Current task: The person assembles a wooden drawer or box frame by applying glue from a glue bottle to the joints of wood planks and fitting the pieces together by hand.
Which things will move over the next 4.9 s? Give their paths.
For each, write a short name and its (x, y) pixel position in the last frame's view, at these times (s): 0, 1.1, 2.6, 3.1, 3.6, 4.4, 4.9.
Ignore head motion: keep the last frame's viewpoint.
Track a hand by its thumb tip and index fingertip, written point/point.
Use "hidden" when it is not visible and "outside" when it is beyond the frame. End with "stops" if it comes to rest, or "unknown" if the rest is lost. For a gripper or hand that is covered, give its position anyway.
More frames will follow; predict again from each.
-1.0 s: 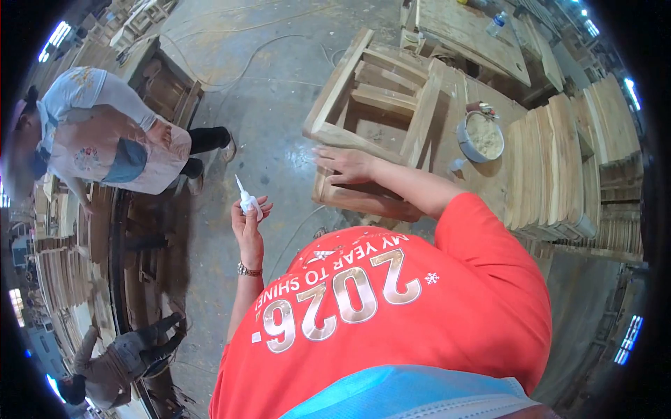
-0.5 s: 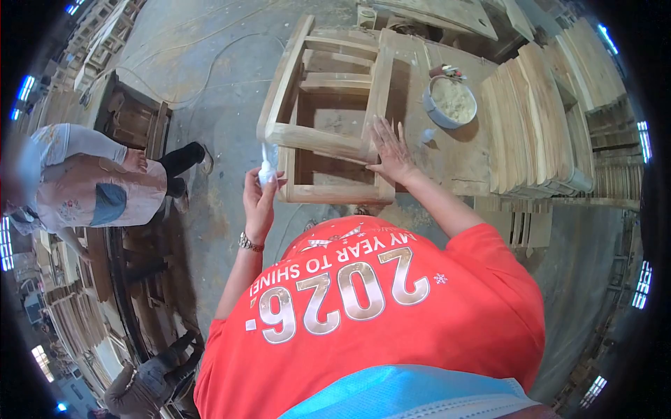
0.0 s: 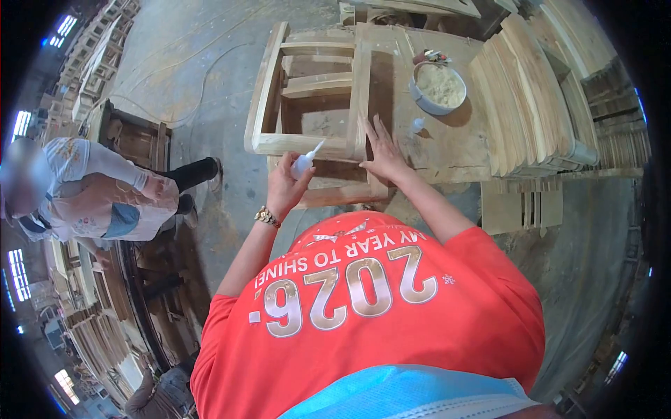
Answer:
small white glue bottle with pointed nozzle: (303, 163) (324, 156) (318, 174) (245, 171) (242, 152) (244, 167) (239, 162)
left hand: (312, 168)/(300, 157) (329, 163)/(317, 155) (322, 181)/(316, 166) (252, 174)/(242, 166) (249, 155)/(240, 149) (251, 170)/(241, 164) (245, 165)/(236, 160)
right hand: (360, 163)/(366, 118) (350, 170)/(371, 129) (347, 172)/(369, 129) (346, 173)/(366, 129) (344, 165)/(363, 123) stops

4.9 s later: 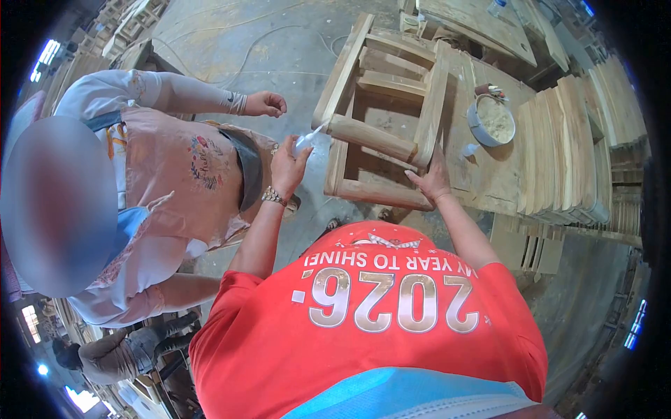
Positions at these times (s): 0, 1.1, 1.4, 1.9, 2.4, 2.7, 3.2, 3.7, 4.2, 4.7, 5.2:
small white glue bottle with pointed nozzle: (304, 144) (349, 58) (339, 54) (323, 72) (398, 94) (405, 98) (345, 169) (281, 209) (284, 237) (296, 245) (308, 256)
wooden box frame: (385, 115) (390, 117) (383, 128) (367, 146) (366, 147) (366, 150) (368, 156) (373, 154) (361, 168) (344, 180) (360, 166)
left hand: (311, 148)/(300, 141) (356, 62)/(340, 56) (347, 58)/(330, 53) (331, 73)/(314, 68) (404, 99)/(392, 86) (412, 106)/(397, 93) (356, 180)/(348, 160) (293, 210)/(286, 204) (293, 239)/(288, 234) (303, 246)/(299, 247) (316, 256)/(314, 254)
right hand: (408, 172)/(436, 138) (407, 149)/(442, 131) (397, 165)/(434, 146) (391, 181)/(429, 160) (389, 185)/(428, 166) (388, 188)/(428, 167) (387, 191)/(427, 167) (422, 174)/(445, 154) (405, 188)/(407, 179) (372, 202)/(366, 204) (395, 139)/(406, 116)

